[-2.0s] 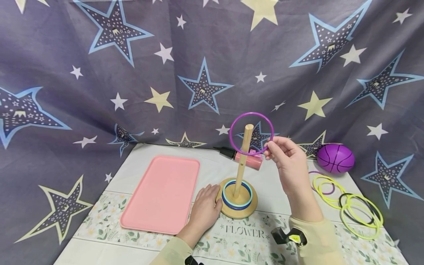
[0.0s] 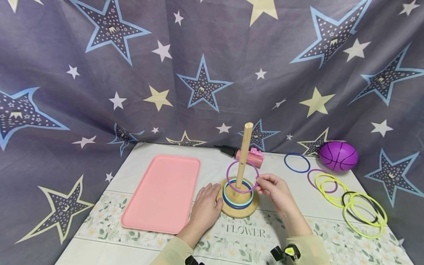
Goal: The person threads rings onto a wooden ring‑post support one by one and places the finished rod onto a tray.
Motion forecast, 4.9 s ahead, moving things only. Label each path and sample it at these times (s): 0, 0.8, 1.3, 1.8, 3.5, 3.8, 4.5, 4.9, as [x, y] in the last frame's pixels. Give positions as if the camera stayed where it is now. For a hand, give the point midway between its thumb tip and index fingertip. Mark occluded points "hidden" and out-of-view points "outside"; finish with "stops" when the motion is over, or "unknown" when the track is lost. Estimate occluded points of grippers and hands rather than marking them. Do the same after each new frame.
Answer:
purple plastic ring: [242, 177] [239, 189] [238, 191] stops
right hand: [252, 179] [247, 187] [248, 187] [247, 187] [251, 185] [264, 176] [285, 163] [287, 164]

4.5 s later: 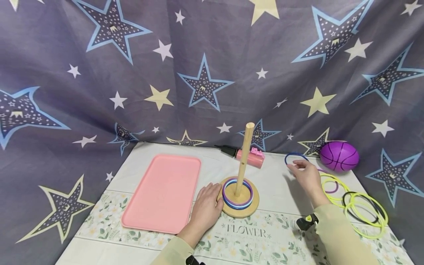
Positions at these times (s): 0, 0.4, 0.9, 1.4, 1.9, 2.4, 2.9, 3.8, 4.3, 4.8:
blue plastic ring: [297, 163] [297, 163] [297, 163] [298, 163] [297, 165] [295, 166] [293, 164] [293, 161] [291, 162] [287, 157]
right hand: [285, 163] [288, 164] [287, 167] [287, 167] [286, 170] [284, 173] [284, 174] [291, 167] [293, 162] [293, 156]

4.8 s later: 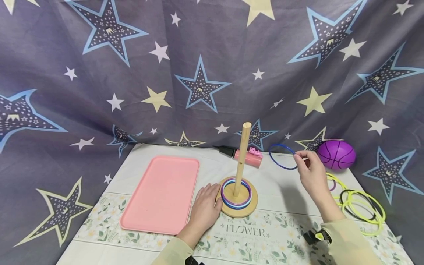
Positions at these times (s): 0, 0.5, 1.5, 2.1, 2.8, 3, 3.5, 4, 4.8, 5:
blue plastic ring: [284, 157] [282, 149] [285, 128] [257, 132] [246, 142] [245, 145] [244, 158] [240, 172] [237, 186] [236, 188]
right hand: [291, 155] [294, 146] [298, 126] [271, 129] [259, 139] [258, 143] [254, 155] [250, 166] [245, 180] [244, 181]

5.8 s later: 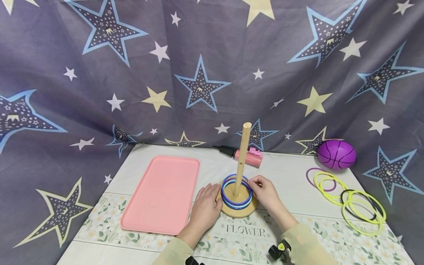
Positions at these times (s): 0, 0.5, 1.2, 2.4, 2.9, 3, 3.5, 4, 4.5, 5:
right hand: [244, 182] [245, 183] [249, 181] [294, 180] [321, 186] [326, 187] [347, 193] [350, 201] [348, 205] [346, 207]

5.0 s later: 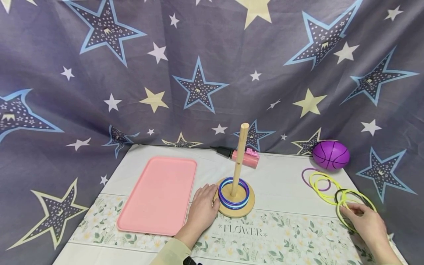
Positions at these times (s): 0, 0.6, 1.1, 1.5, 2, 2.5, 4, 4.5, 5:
large neon yellow ring: [356, 216] [355, 216] [354, 211] [338, 204] [332, 194] [326, 199] [323, 201] [319, 189] [308, 174]
large neon yellow ring: [359, 206] [355, 204] [344, 195] [332, 191] [328, 189] [324, 190] [320, 189] stops
right hand: [340, 206] [338, 207] [341, 197] [338, 189] [332, 185] [314, 193] [334, 195] [330, 183] [318, 167]

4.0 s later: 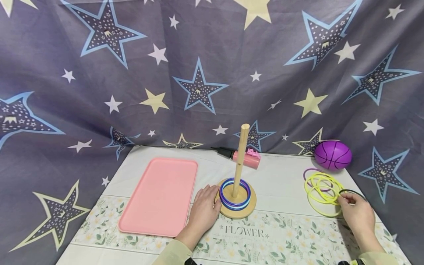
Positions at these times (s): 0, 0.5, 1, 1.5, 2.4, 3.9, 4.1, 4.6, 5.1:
large neon yellow ring: [325, 202] [320, 190] [309, 174] [296, 156] [270, 142] [245, 151] [244, 154] [243, 163] [241, 172]
right hand: [336, 195] [332, 184] [319, 168] [305, 150] [281, 134] [256, 143] [254, 147] [252, 155] [249, 165]

